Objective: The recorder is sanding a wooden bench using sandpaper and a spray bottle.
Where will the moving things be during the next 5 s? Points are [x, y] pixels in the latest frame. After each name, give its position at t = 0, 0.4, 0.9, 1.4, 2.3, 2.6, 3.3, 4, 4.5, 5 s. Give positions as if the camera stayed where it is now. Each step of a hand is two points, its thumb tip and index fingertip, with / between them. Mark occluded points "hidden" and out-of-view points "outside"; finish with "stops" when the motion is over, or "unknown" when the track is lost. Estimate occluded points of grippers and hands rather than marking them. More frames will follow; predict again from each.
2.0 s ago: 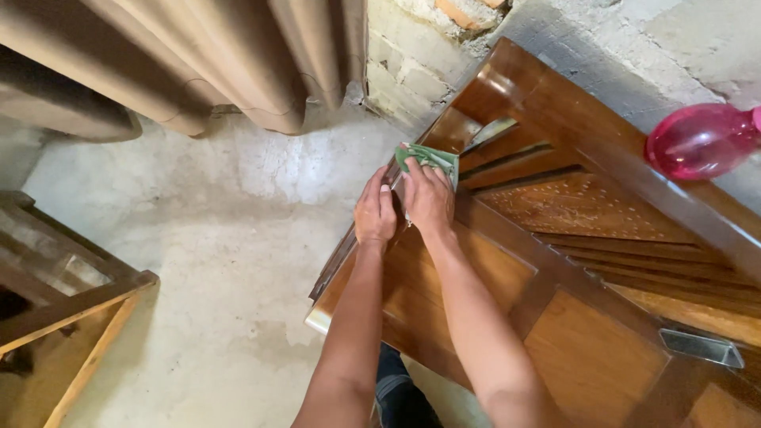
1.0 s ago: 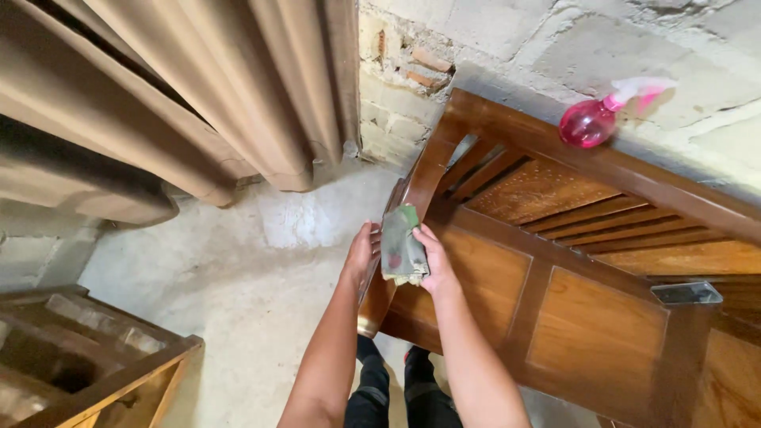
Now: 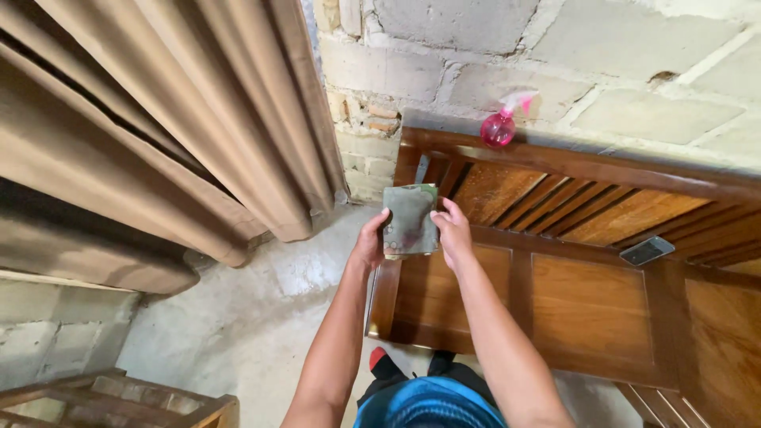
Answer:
folded green-grey sandpaper: [410, 220] [408, 204] [419, 198] [454, 189] [544, 156] [534, 152] [536, 175] [517, 198] [540, 186] [529, 195]
pink spray bottle: [501, 126] [501, 126] [501, 126] [501, 126] [501, 126] [507, 123] [511, 137] [513, 186] [493, 200] [498, 208]
left hand: [387, 210]/[407, 212] [387, 194]/[408, 196] [406, 198]/[418, 191] [441, 191]/[439, 176] [512, 127]/[504, 111] [511, 122]/[504, 98] [515, 125]/[506, 119] [524, 169]/[517, 145] [504, 181]/[504, 166] [515, 188]/[516, 177]
right hand: [431, 211]/[432, 199] [403, 204]/[418, 179] [419, 203]/[416, 189] [446, 204]/[446, 192] [552, 158]/[546, 151] [545, 152]/[537, 147] [543, 173]/[537, 169] [526, 186]/[511, 186] [547, 184]/[545, 179] [542, 188]/[534, 179]

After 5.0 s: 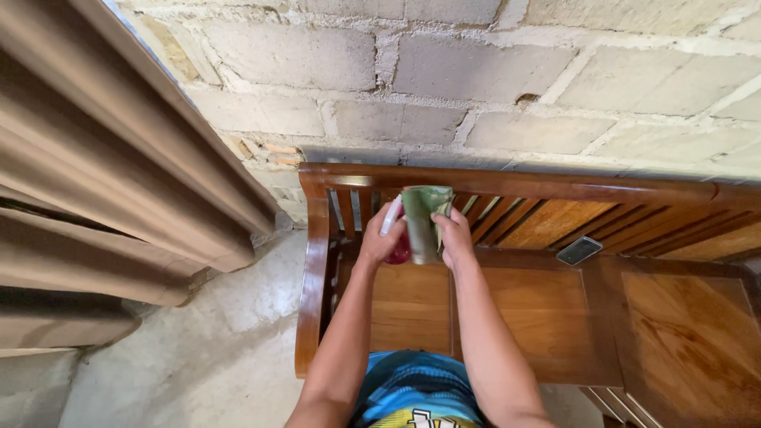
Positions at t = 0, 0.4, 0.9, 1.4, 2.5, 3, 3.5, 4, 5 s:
folded green-grey sandpaper: [426, 220] [418, 218] [430, 216] [429, 209] [435, 209] [434, 213] [436, 215] [442, 217] [521, 195]
pink spray bottle: [396, 238] [399, 235] [403, 243] [403, 249] [406, 260] [404, 245] [408, 239] [418, 222] [515, 163]
left hand: [403, 220]/[405, 208] [414, 214]/[402, 201] [415, 221]/[414, 219] [418, 227]/[415, 223] [426, 238]/[422, 234] [421, 221]/[414, 218] [424, 218]/[422, 206] [426, 207]/[420, 209] [514, 170]/[505, 154]
right hand: [436, 213]/[429, 204] [425, 204]/[413, 206] [436, 203]/[431, 200] [436, 203]/[425, 201] [444, 202]/[434, 200] [442, 202]/[432, 202] [446, 201]/[435, 201] [455, 204]/[444, 201] [532, 189]/[524, 180]

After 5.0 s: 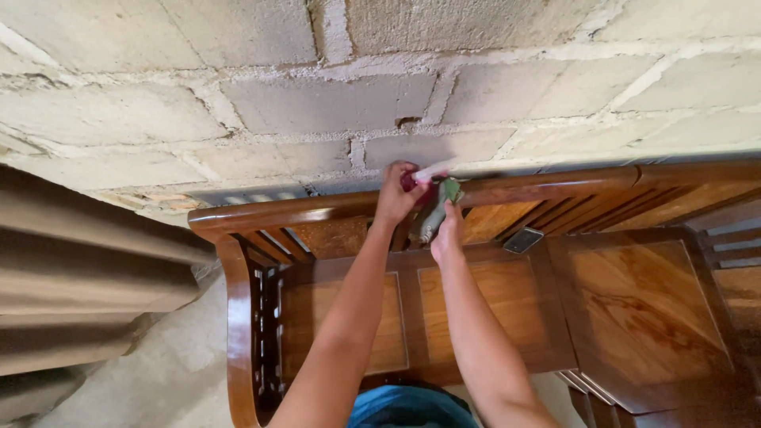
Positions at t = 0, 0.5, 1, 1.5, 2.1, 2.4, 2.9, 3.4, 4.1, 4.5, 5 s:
folded green-grey sandpaper: [440, 207] [440, 200] [442, 202] [400, 228] [345, 208] [329, 204] [310, 212] [299, 213] [282, 212] [302, 211] [284, 215]
left hand: [424, 186]/[412, 169] [412, 181]/[401, 175] [410, 187]/[389, 176] [355, 222]/[348, 216] [264, 240]/[251, 219] [251, 231]/[238, 205] [265, 234]/[241, 198] [265, 232]/[242, 196] [262, 234]/[241, 194] stops
right hand: [449, 199]/[443, 190] [448, 198]/[445, 188] [449, 200]/[444, 192] [412, 222]/[410, 213] [338, 201]/[352, 198] [324, 210]/[335, 188] [307, 215]/[319, 191] [303, 217]/[307, 197] [282, 215]/[287, 197] [302, 220]/[306, 200] [290, 227]/[286, 205]

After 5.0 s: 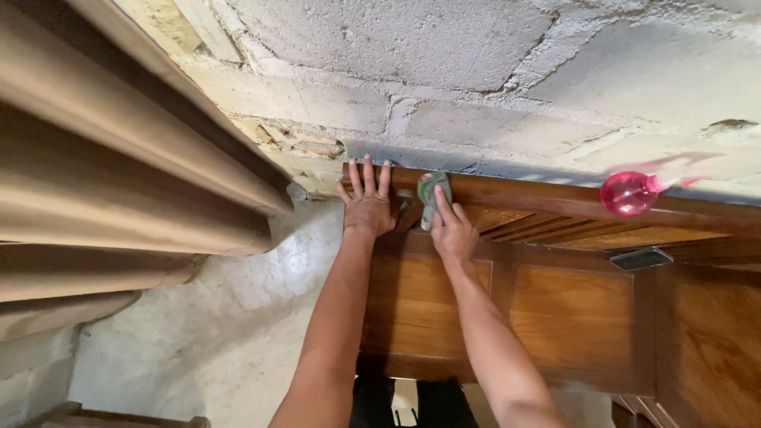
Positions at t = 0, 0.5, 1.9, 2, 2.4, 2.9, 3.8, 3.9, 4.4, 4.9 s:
folded green-grey sandpaper: [433, 196] [415, 184] [444, 194] [443, 192] [429, 199] [420, 185] [448, 193] [454, 187] [447, 200] [426, 200]
left hand: [393, 214]/[385, 161] [392, 210]/[388, 162] [477, 200]/[442, 194] [478, 199]/[448, 189] [459, 193]/[423, 194] [462, 189]/[429, 182] [480, 201]/[445, 192] [482, 201]/[453, 186] [472, 204]/[434, 202] [446, 194]/[410, 199]
right hand: [435, 212]/[440, 186] [411, 193]/[425, 164] [490, 162]/[490, 168] stops

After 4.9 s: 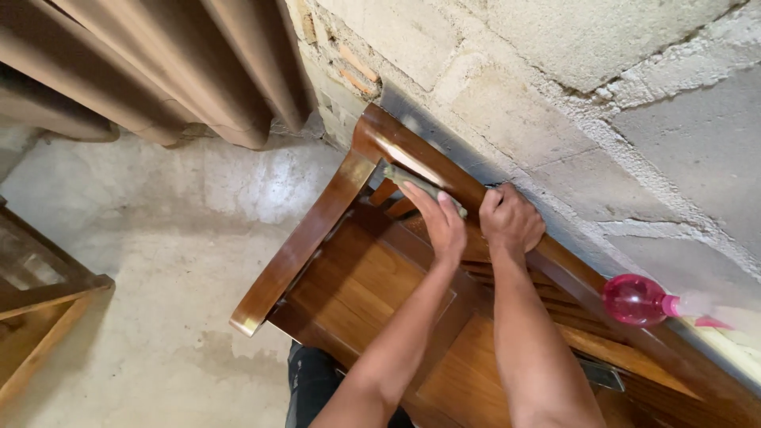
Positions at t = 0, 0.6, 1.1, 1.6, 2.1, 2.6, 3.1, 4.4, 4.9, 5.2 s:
folded green-grey sandpaper: [422, 188] [382, 157] [408, 143] [388, 167] [379, 123] [397, 116] [402, 136] [451, 165] [404, 146] [430, 177]
left hand: [444, 192]/[408, 179] [400, 159]/[367, 147] [437, 174]/[413, 147] [403, 175]/[375, 164] [395, 150]/[382, 128] [390, 144]/[394, 113] [421, 144]/[419, 119] [446, 205]/[474, 176] [423, 173]/[411, 144] [446, 201]/[432, 170]

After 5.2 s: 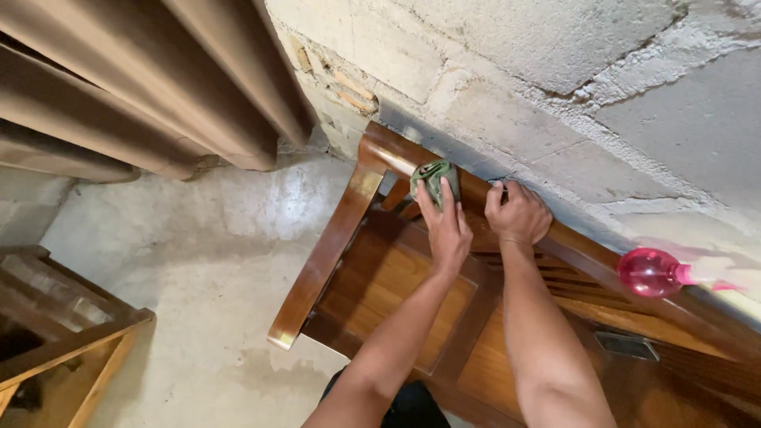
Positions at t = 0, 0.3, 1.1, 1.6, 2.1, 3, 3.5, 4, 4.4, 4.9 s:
folded green-grey sandpaper: [435, 181] [386, 153] [390, 175] [402, 167] [430, 184] [452, 202] [400, 179] [383, 147] [424, 152] [390, 139]
left hand: [454, 201]/[436, 173] [406, 167]/[385, 141] [386, 172]/[366, 168] [400, 162]/[379, 157] [436, 185]/[414, 177] [464, 205]/[431, 198] [388, 175]/[374, 171] [403, 170]/[389, 142] [424, 181]/[428, 146] [378, 141]/[378, 114]

